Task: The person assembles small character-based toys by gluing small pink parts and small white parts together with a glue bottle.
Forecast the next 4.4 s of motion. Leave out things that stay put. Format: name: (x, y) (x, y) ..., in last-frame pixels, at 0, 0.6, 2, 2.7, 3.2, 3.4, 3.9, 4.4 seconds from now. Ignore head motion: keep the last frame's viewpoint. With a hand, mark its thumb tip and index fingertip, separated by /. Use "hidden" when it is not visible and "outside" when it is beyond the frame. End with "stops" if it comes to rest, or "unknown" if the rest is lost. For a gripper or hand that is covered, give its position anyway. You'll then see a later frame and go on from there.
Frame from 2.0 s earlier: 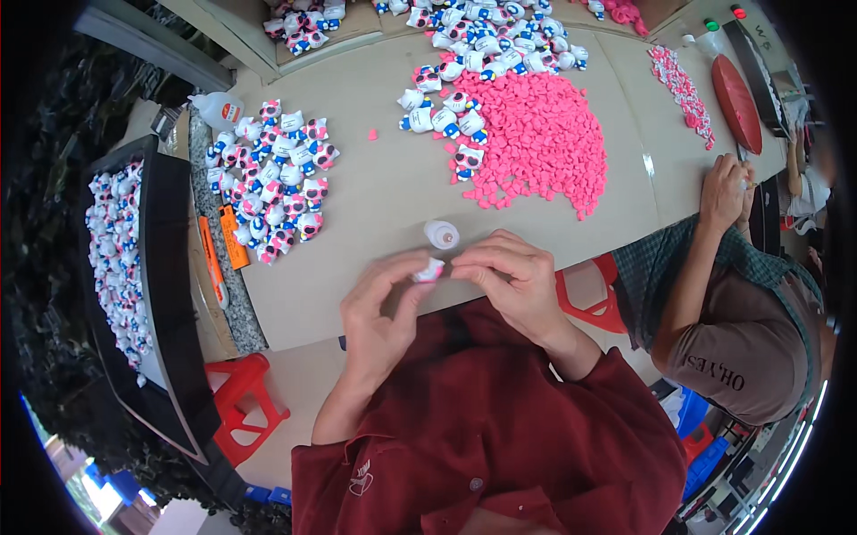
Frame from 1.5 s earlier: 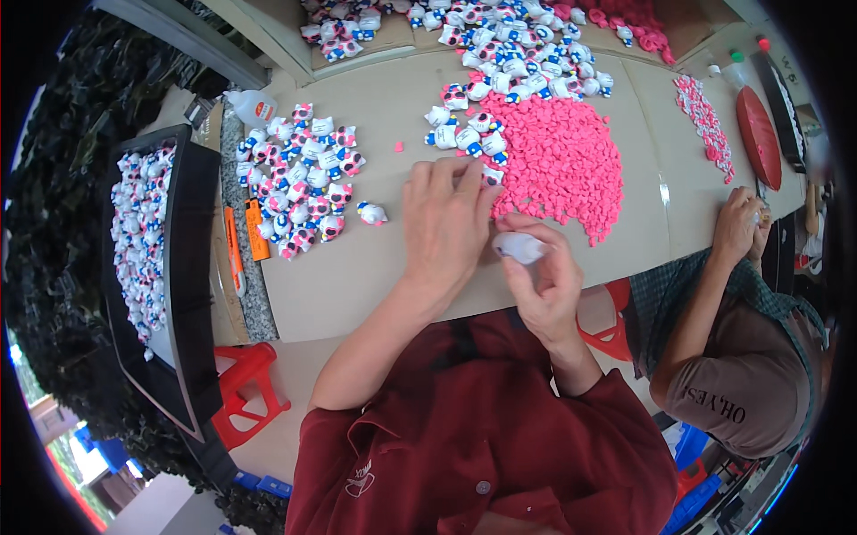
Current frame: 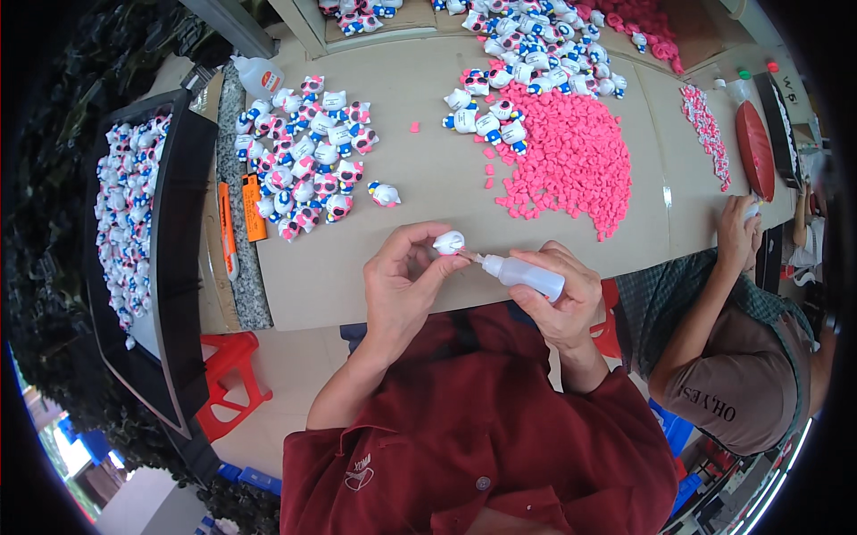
small translucent glue bottle: (524, 276) (532, 269) (462, 224) (462, 224) (462, 224) (462, 224) (466, 232) (540, 233)
white cat toy with pink sunglasses: (449, 243) (444, 241) (451, 275) (477, 279) (464, 276) (447, 263) hidden hidden
left hand: (457, 258)/(445, 228) (457, 255)/(440, 229) (452, 292)/(444, 260) (472, 293)/(473, 262) (454, 283)/(462, 260) (437, 272)/(443, 249) (422, 151)/(419, 129) (456, 176)/(460, 154)
right hand: (504, 289)/(518, 251) (510, 288)/(521, 250) (542, 215)/(541, 205) (492, 282)/(494, 264) (480, 276)/(482, 268) (481, 273)/(482, 267) (457, 244)/(471, 213) (503, 244)/(528, 204)

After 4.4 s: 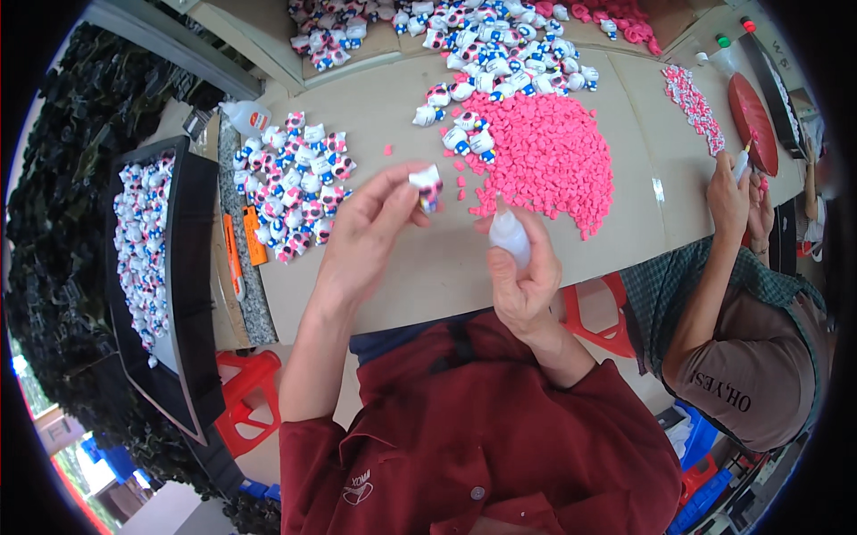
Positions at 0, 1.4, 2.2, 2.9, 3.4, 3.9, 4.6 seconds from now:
small translucent glue bottle: (509, 237) (490, 283) (434, 236) stops
white cat toy with pink sunglasses: (426, 186) (407, 260) (403, 286) (402, 289) (456, 296) (453, 292) (360, 219)
left hand: (422, 191)/(427, 169) (422, 276)/(407, 240) (409, 302)/(399, 269) (409, 305)/(399, 270) (455, 309)/(450, 282) (454, 302)/(449, 280) (377, 219)/(364, 190)
right hand: (478, 252)/(497, 209) (475, 297)/(484, 263) (438, 254)/(438, 222) (437, 155)/(433, 147) (473, 300)/(480, 284) (467, 291)/(470, 282) (429, 254)/(436, 216)

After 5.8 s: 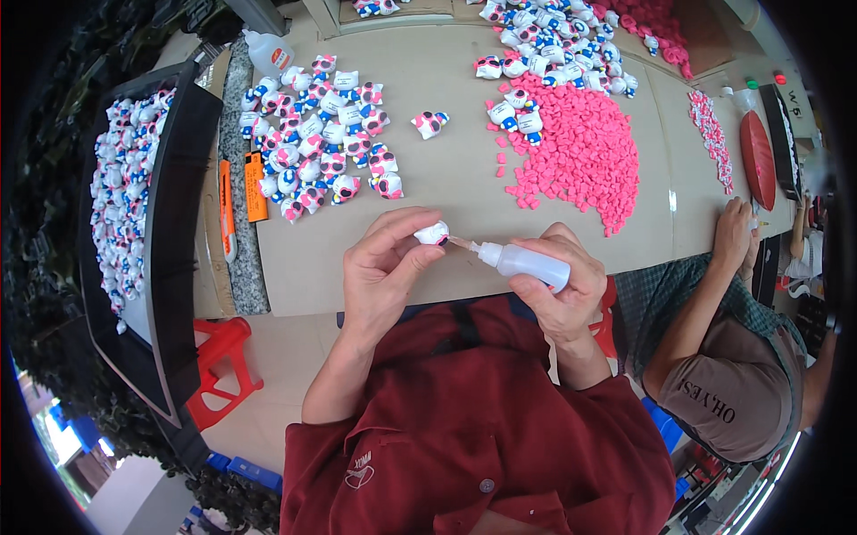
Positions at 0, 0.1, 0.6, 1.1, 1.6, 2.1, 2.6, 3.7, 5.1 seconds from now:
small translucent glue bottle: (525, 263) (522, 262) (520, 260) (528, 242) (470, 219) (470, 219) (470, 219) (470, 219) (481, 222)
white cat toy with pink sunglasses: (433, 234) (433, 234) (433, 234) (429, 231) (428, 269) (454, 269) (466, 263) (479, 268) hidden
tiny pink plastic bow: hidden hidden hidden hidden hidden (521, 210) (488, 267) hidden hidden
left hand: (437, 251)/(436, 216) (437, 250)/(438, 216) (438, 249)/(437, 215) (436, 248)/(435, 216) (431, 287)/(429, 251) (452, 286)/(455, 252) (462, 279)/(461, 249) (472, 280)/(475, 256) (420, 169)/(406, 130)
right hand: (502, 279)/(517, 244) (498, 276)/(514, 242) (499, 273)/(514, 242) (505, 265)/(518, 225) (494, 238)/(510, 210) (533, 218)/(534, 210) (501, 258)/(510, 242) (492, 271)/(498, 263) (465, 236)/(476, 199)

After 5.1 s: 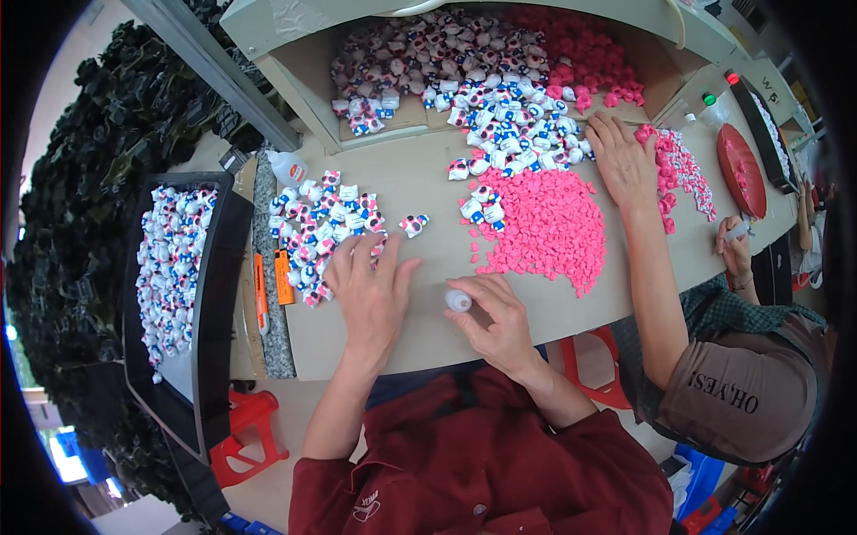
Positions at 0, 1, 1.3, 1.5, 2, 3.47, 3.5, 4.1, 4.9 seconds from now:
small translucent glue bottle: (458, 301) (514, 297) (507, 324) (502, 326) (493, 319) (452, 292) stops
white cat toy with pink sunglasses: hidden (444, 271) (424, 297) (425, 301) (426, 299) (429, 335) (433, 334) (447, 327) (455, 337)
left hand: (411, 263)/(395, 234) (445, 286)/(433, 256) (430, 310)/(425, 280) (429, 311)/(427, 285) (432, 311)/(432, 283) (426, 348)/(423, 323) (430, 348)/(427, 323) (447, 339)/(446, 316) (455, 346)/(457, 325)
right hand: (450, 313)/(454, 283) (496, 309)/(510, 276) (483, 340)/(496, 305) (479, 342)/(495, 305) (475, 333)/(488, 303) (505, 295)/(509, 281) (509, 292)/(511, 280) (484, 322)/(484, 316) (471, 336)/(473, 331)

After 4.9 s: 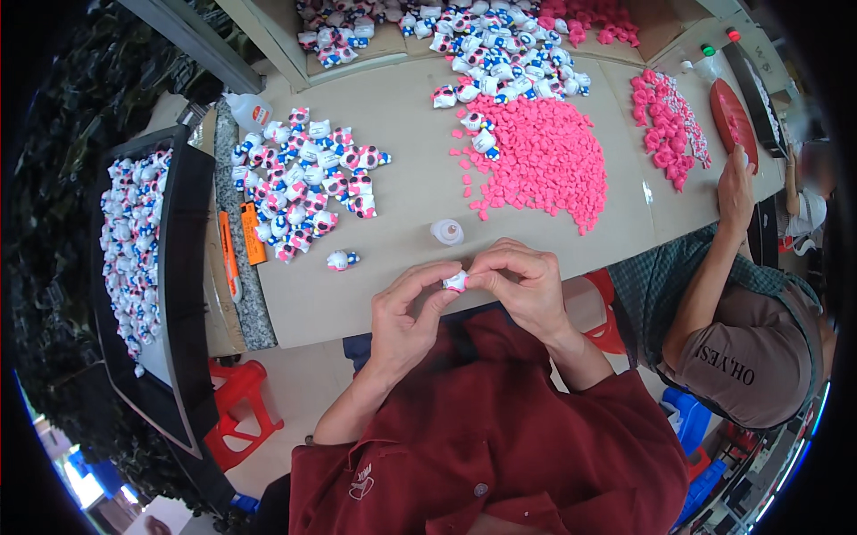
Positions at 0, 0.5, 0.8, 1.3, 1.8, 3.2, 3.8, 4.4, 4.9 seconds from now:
small translucent glue bottle: (447, 231) (447, 231) (443, 252) (487, 235) (512, 241) (502, 265) (493, 264) (494, 264) (451, 226)
white cat toy with pink sunglasses: (455, 281) (383, 216) (379, 216) (372, 215) (364, 214) stops
white cat toy with pink sunglasses: hidden hidden hidden (471, 140) (469, 152) (426, 249) (421, 245) (417, 244) (407, 274)
left hand: (451, 291)/(453, 267) (404, 244)/(406, 210) (382, 232)/(390, 204) (478, 154)/(464, 124) (477, 163)/(477, 138) (429, 266)/(419, 231) (425, 261)/(416, 228) (420, 259)/(410, 227) (411, 287)/(397, 257)
right hand: (470, 279)/(472, 273) (464, 256)/(481, 207) (432, 260)/(435, 231) (461, 247)/(472, 214) (479, 248)/(494, 215) (486, 278)/(491, 244) (480, 278)/(485, 245) (479, 277)/(484, 246) (450, 241)/(452, 211)

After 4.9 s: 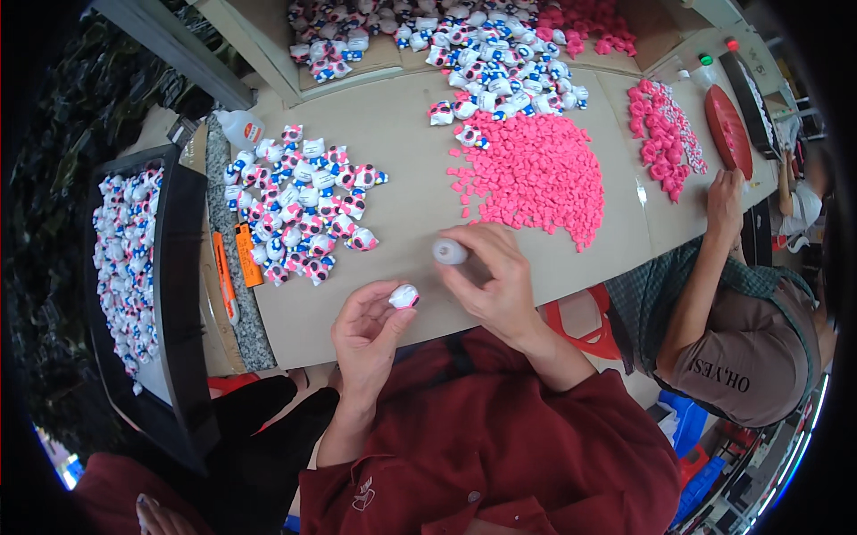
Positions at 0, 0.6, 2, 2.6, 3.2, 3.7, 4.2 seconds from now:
small translucent glue bottle: (449, 251) (436, 250) (436, 250) (501, 253) (532, 299) (507, 296) (505, 297)
white cat toy with pink sunglasses: (404, 297) (422, 296) (419, 286) (393, 273) (367, 261) stops
white cat toy with pink sunglasses: (470, 135) (470, 135) (470, 135) (467, 133) (430, 281) stops
left hand: (409, 311)/(394, 281) (426, 309)/(412, 283) (418, 297)/(413, 276) (468, 142)/(460, 118) (434, 295)/(427, 264) stops
right hand: (447, 264)/(449, 235) (481, 240)/(481, 228) (455, 292)/(457, 284) (480, 265)/(492, 235) (505, 313)/(515, 275) (486, 308)/(492, 278) (486, 309)/(492, 278)

